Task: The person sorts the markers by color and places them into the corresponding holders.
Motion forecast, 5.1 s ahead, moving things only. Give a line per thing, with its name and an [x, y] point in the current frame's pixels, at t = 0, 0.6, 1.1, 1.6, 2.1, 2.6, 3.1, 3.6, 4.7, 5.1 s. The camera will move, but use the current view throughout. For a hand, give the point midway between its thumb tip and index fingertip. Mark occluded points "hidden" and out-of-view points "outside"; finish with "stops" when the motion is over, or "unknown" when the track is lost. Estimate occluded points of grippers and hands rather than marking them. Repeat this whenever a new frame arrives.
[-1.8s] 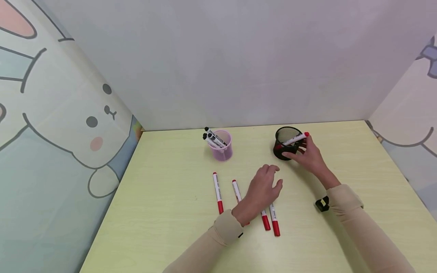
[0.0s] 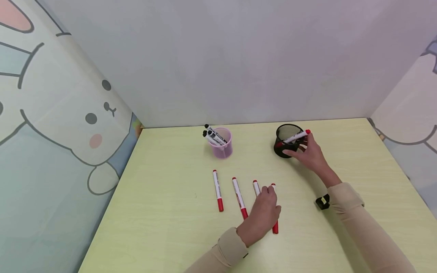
white marker with red cap: [274, 209] [275, 206] [275, 199] [276, 190] [277, 176] [278, 162] [278, 154] [281, 143] [292, 129] [297, 132]
left hand: [278, 202] [279, 200] [278, 194] [279, 185] [281, 171] [281, 159] [281, 151] [285, 139] [297, 124] [301, 128]

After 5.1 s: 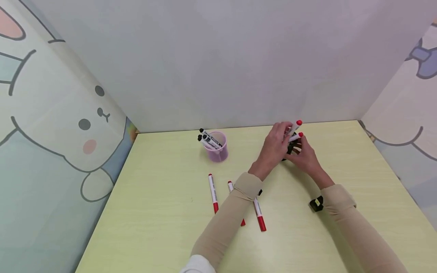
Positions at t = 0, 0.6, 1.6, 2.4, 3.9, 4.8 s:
left hand: [294, 130] [296, 139] [294, 143] [288, 145] [253, 166] [226, 177]

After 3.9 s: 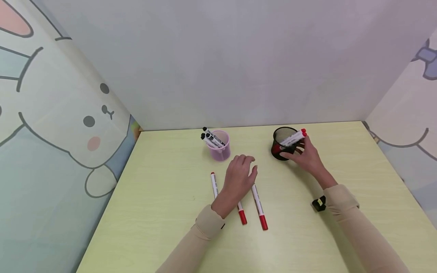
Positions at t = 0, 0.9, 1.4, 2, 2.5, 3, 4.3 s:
white marker with red cap: [215, 192] [215, 192] [215, 192] [216, 193] [214, 192] [216, 182] [233, 156]
left hand: [256, 165] [229, 176] [216, 183] [214, 185] [213, 184] [216, 175] [236, 151]

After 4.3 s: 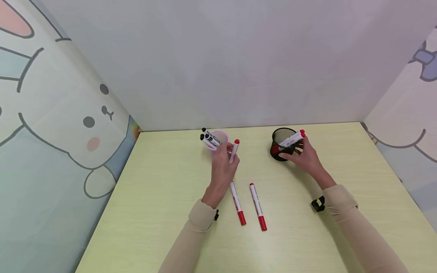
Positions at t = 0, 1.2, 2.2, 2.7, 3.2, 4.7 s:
white marker with red cap: [232, 157] [255, 140] [275, 128] [285, 126] [291, 127] [290, 137]
left hand: [235, 152] [260, 134] [282, 123] [293, 120] [300, 123] [295, 135]

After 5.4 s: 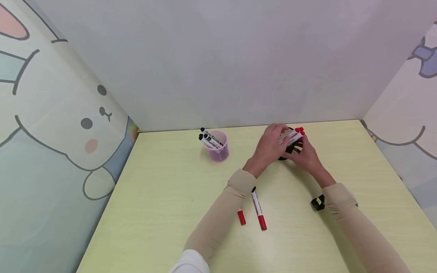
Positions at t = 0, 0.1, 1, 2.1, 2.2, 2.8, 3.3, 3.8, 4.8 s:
white marker with red cap: [240, 215] [240, 215] [240, 215] [240, 215] [240, 215] [240, 215] [240, 215] [237, 201] [237, 196]
left hand: [291, 134] [290, 134] [274, 147] [254, 167] [251, 169] [241, 179] [236, 187] [236, 191] [235, 183]

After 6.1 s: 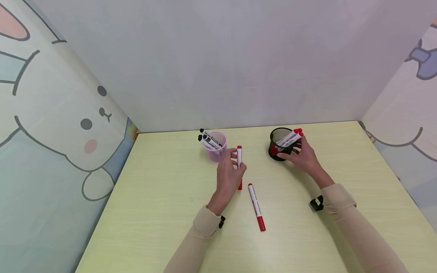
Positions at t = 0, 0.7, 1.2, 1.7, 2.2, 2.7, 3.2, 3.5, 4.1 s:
white marker with red cap: [240, 168] [245, 152] [250, 144] [256, 137] [263, 132] [270, 128] [277, 127] [282, 128] [287, 134]
left hand: [240, 158] [247, 145] [252, 138] [260, 131] [268, 126] [276, 121] [284, 119] [289, 121] [292, 131]

